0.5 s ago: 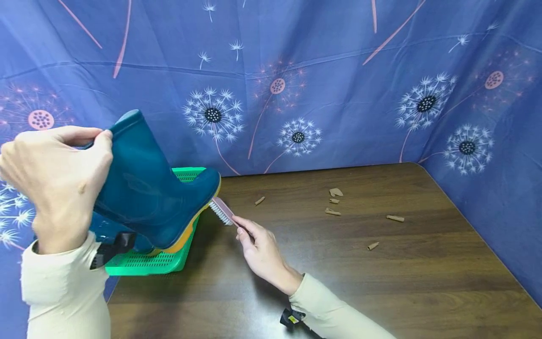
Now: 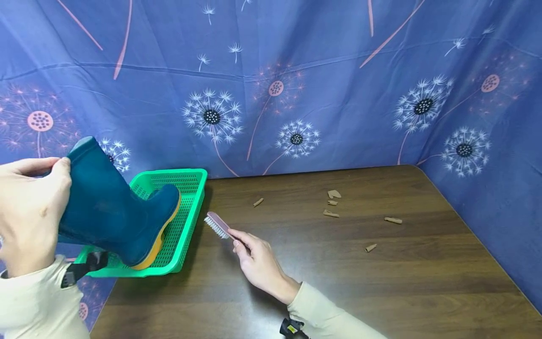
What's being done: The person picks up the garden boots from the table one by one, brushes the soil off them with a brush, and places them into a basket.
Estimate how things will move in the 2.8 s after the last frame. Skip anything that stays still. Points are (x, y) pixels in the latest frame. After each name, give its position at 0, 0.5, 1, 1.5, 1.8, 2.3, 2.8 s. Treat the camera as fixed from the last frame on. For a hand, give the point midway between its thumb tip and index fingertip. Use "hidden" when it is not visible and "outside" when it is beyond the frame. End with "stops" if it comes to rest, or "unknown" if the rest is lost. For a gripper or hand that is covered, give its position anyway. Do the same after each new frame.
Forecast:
teal rubber garden boot: (119, 212) (120, 209) (136, 215) (138, 218) (142, 218) (139, 209) (139, 209)
pink scrubbing brush: (219, 226) (225, 233) (227, 235) (231, 235) (240, 233) (262, 226) (295, 226)
left hand: (52, 153) (55, 158) (81, 174) (89, 187) (92, 185) (130, 197) (192, 222)
right hand: (235, 238) (238, 244) (241, 247) (245, 247) (253, 244) (276, 238) (310, 238)

